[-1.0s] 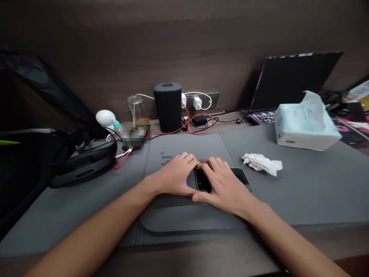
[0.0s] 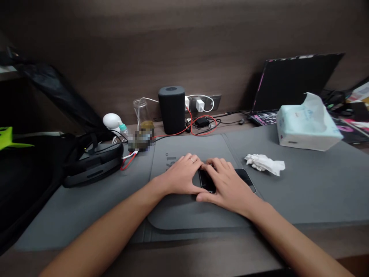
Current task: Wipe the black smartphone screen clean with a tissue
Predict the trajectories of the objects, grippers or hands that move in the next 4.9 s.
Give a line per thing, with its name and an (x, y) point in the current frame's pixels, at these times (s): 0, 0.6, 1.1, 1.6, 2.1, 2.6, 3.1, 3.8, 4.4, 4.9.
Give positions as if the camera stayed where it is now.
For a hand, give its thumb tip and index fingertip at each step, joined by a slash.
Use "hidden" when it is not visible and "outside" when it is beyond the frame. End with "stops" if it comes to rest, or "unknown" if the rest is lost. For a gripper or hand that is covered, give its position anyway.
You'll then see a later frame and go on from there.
crumpled white tissue: (265, 164) (265, 164) (265, 164) (265, 164) (265, 164) (252, 166) (242, 177) (242, 184) (212, 173) (246, 177)
clear glass screen protector: (226, 180) (227, 181) (225, 178) (225, 181) (224, 162) (217, 159) stops
left hand: (209, 193)/(202, 172) (211, 194)/(203, 173) (211, 194)/(204, 172) (212, 194)/(208, 171) (204, 165)/(203, 166) (197, 171)/(203, 166) (200, 178)/(206, 170) (210, 195)/(207, 171) (211, 197)/(206, 174) (213, 197)/(208, 172)
right hand: (196, 199)/(200, 169) (197, 198)/(200, 170) (200, 197)/(202, 167) (247, 196)/(237, 173) (243, 164)/(235, 163) (261, 174)/(251, 166) (250, 183)/(236, 180) (250, 190)/(237, 188) (217, 181)/(211, 181) (250, 179)/(242, 180)

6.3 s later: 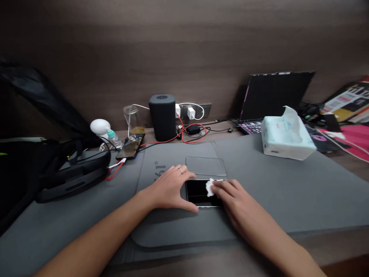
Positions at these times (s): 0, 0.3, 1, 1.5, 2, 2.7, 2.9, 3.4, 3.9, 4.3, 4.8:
crumpled white tissue: (211, 187) (190, 185) (190, 188) (226, 194) (207, 198) (216, 197) (195, 195) (221, 199) (193, 184) (191, 196) (208, 182)
right hand: (223, 197)/(207, 189) (195, 194)/(191, 194) (192, 193)/(188, 193) (237, 200)/(224, 194) (216, 205)/(207, 203) (235, 208)/(221, 198) (216, 205)/(204, 197) (242, 213)/(224, 199) (216, 191)/(198, 185) (214, 209)/(195, 199) (234, 189)/(211, 184)

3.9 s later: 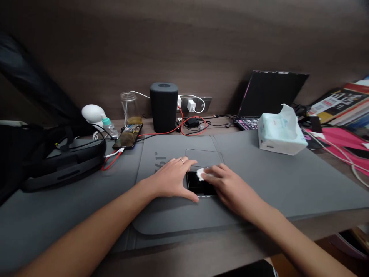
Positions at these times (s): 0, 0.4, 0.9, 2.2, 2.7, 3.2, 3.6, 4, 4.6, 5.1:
crumpled white tissue: (201, 175) (201, 187) (219, 174) (205, 186) (258, 165) stops
clear glass screen protector: (205, 158) (205, 158) (205, 158) (205, 158) (205, 158) (208, 159) (210, 172) (212, 184) stops
left hand: (200, 204)/(198, 166) (199, 204)/(197, 170) (200, 203)/(197, 173) (201, 204)/(197, 172) (200, 202)/(195, 174) (201, 200)/(197, 173) (197, 167)/(195, 162) (203, 201)/(206, 176) (202, 201)/(197, 182) (201, 199)/(196, 181)
right hand: (215, 183)/(198, 177) (214, 199)/(196, 190) (232, 181)/(211, 176) (218, 184)/(202, 186) (220, 163)/(214, 149) (210, 165)/(209, 155) (229, 182)/(215, 177) (224, 198)/(213, 182) (225, 196)/(214, 184) (226, 197)/(214, 186)

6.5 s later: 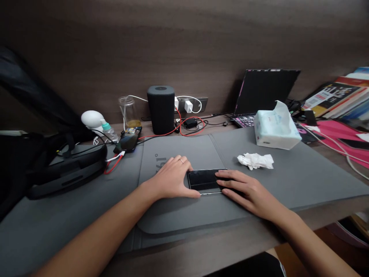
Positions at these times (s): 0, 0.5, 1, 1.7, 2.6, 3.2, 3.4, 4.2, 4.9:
crumpled white tissue: (255, 161) (255, 161) (255, 161) (255, 161) (249, 159) (243, 161) (238, 176) (207, 180) (207, 177)
right hand: (226, 191)/(215, 185) (225, 189)/(215, 185) (196, 179)/(198, 189) (214, 179)/(214, 188) (253, 164)/(247, 159) (246, 163)/(245, 164) (242, 175)/(240, 177) (212, 182)/(207, 186) (211, 179)/(208, 184)

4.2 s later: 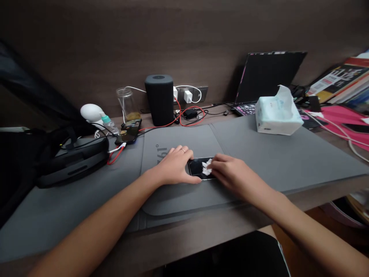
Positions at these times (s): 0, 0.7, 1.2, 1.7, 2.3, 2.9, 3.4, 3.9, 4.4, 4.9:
crumpled white tissue: (207, 167) (207, 164) (220, 166) (195, 166) (197, 173) (196, 173) (216, 168) (201, 171) (193, 170) (194, 170)
right hand: (212, 168)/(207, 172) (211, 166)/(208, 170) (226, 170)/(216, 169) (202, 176)/(191, 168) (206, 176)/(199, 177) (199, 174)/(197, 178) (213, 174)/(209, 169) (203, 174)/(200, 177) (199, 171)/(199, 175) (203, 169)/(202, 173)

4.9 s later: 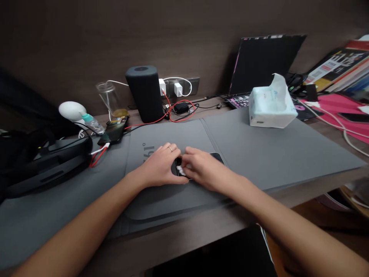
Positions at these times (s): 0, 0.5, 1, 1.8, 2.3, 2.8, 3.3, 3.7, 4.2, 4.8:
crumpled white tissue: (181, 169) (199, 167) (185, 170) (210, 163) (210, 164) (213, 164) (210, 167) (207, 166) (213, 166) (216, 167)
right hand: (192, 168)/(192, 171) (201, 167)/(203, 172) (188, 166)/(191, 174) (208, 163)/(209, 167) (210, 164)/(211, 169) (213, 167)/(210, 169) (214, 168)/(206, 170) (209, 168)/(204, 171) (214, 166)/(212, 171) (216, 168)/(216, 174)

